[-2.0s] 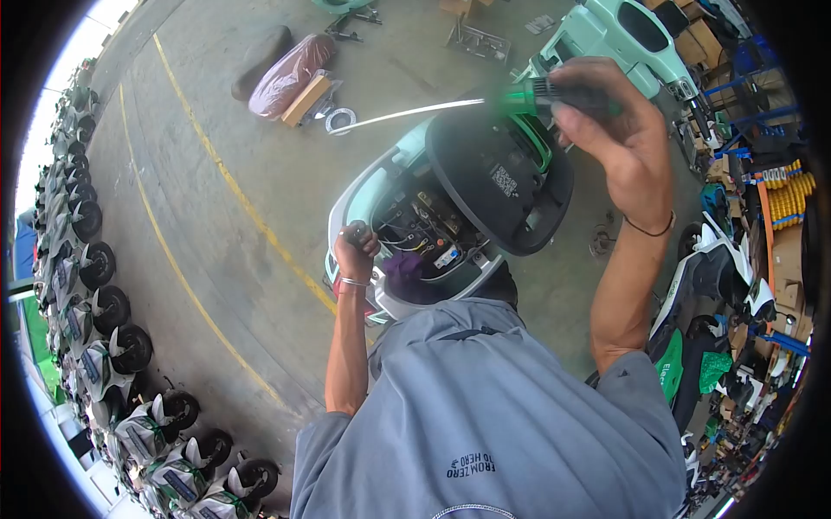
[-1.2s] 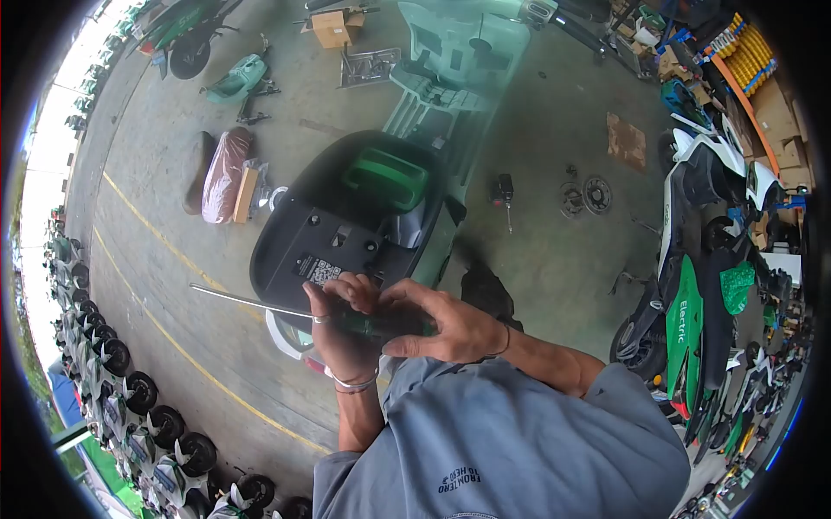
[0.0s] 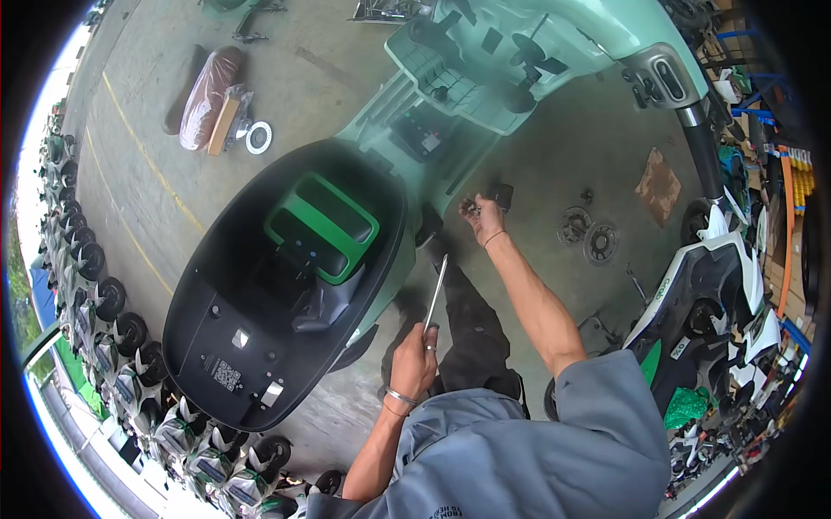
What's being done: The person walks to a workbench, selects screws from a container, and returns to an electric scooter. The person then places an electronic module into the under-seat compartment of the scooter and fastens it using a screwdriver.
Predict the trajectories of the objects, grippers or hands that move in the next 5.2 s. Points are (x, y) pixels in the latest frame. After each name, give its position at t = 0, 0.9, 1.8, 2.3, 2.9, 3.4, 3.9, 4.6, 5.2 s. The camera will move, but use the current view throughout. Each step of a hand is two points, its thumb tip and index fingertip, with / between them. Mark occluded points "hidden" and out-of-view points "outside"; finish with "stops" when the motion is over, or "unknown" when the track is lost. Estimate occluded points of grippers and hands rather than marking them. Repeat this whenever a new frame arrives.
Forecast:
long screwdriver with green and black handle: (430, 311) (422, 298) (467, 197) (462, 173) hidden hidden hidden hidden hidden
purple cloth: (299, 325) (299, 325) (299, 325) (299, 325) (299, 325) (299, 325) (293, 332) (328, 369) (333, 414)
left hand: (433, 332)/(430, 333) (427, 326)/(417, 318) (446, 322)/(438, 310) (439, 335)/(430, 326) (377, 372)/(370, 363) (328, 383)/(327, 373) (284, 374)/(283, 366) (329, 382)/(326, 377) (419, 421)/(417, 412)
right hand: (478, 193)/(469, 196) (450, 182)/(446, 180) (459, 203)/(456, 208) (444, 199)/(453, 192) (473, 257)/(474, 254) (468, 319)/(468, 313) (455, 368)/(458, 361) (455, 380)/(463, 374) (455, 445)/(453, 443)

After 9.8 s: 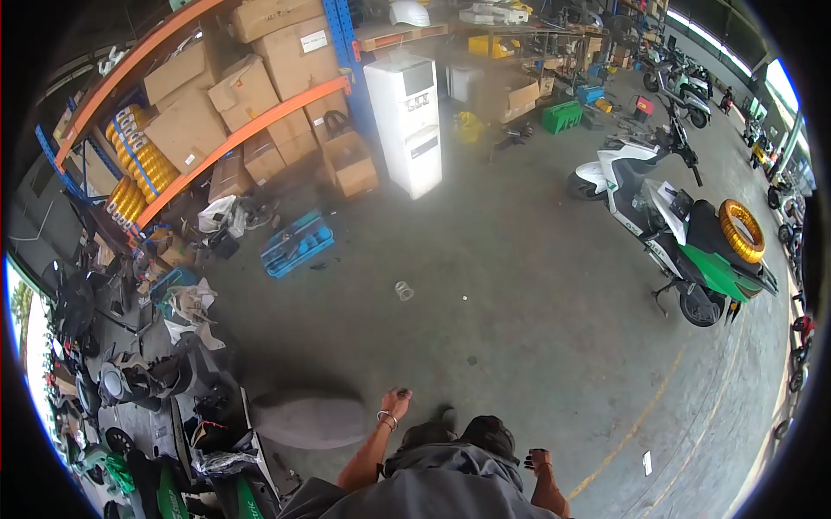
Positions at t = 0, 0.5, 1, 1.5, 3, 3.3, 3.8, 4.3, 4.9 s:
left hand: (410, 391)/(406, 393) (429, 287)/(426, 296) (454, 207)/(450, 212) (490, 120)/(488, 124) (483, 74)/(484, 76) (466, 32)/(464, 34) (472, 12)/(471, 11) (476, 17)/(477, 17) (472, 13)/(471, 12)
right hand: (529, 451)/(527, 452) (539, 308)/(537, 310) (550, 171)/(549, 172) (558, 164)/(557, 166) (521, 52)/(521, 54) (509, 24)/(509, 25) (495, 19)/(495, 19) stops

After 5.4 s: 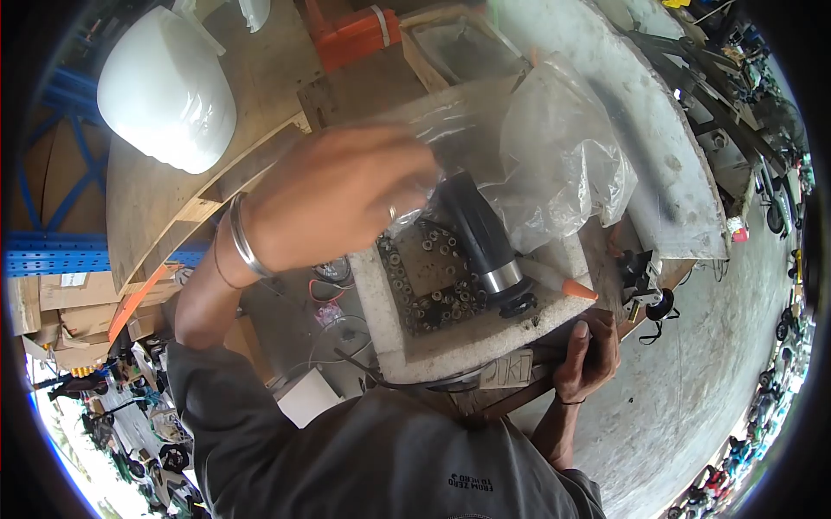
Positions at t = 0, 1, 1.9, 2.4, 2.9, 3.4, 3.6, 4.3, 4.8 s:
small clear plastic bag: (412, 210) (407, 177) stops
left hand: (416, 205)/(418, 182) (407, 312)/(422, 308) (422, 318)/(421, 312) (430, 314)/(442, 302) (425, 316)/(423, 309) (424, 332)/(418, 324) (423, 335)/(418, 326) (404, 205)/(406, 177) (406, 312)/(412, 306)

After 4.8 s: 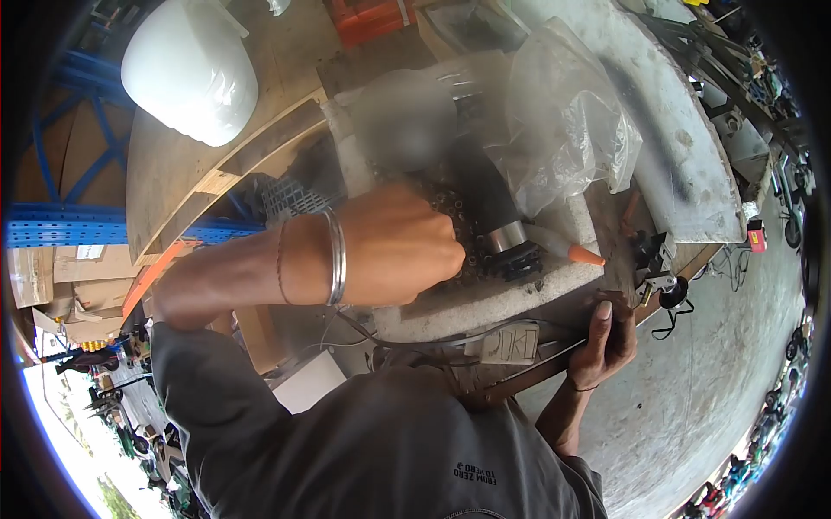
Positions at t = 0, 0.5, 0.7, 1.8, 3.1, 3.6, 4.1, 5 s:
small metal screws: hidden hidden hidden (444, 300) (457, 201) hidden hidden hidden
left hand: (407, 269)/(414, 264) (402, 255)/(409, 250) (403, 258)/(407, 248) (430, 288)/(446, 274) (451, 178)/(475, 195) (464, 209)/(480, 214) (423, 271)/(427, 267) (412, 275)/(421, 265)

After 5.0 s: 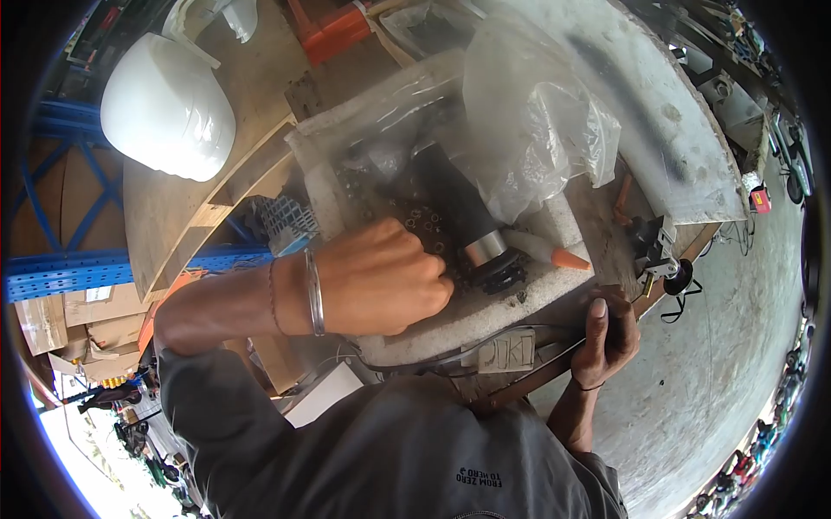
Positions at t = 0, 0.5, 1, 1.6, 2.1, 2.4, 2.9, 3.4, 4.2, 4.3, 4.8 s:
left hand: (394, 296)/(402, 286) (313, 166)/(330, 209) (401, 271)/(420, 263) (385, 277)/(403, 268) (383, 278)/(398, 268) (377, 280)/(390, 270) (392, 290)/(386, 286) (389, 294)/(386, 280) (285, 119)/(304, 195) (277, 126)/(298, 209) (267, 287)/(286, 313)

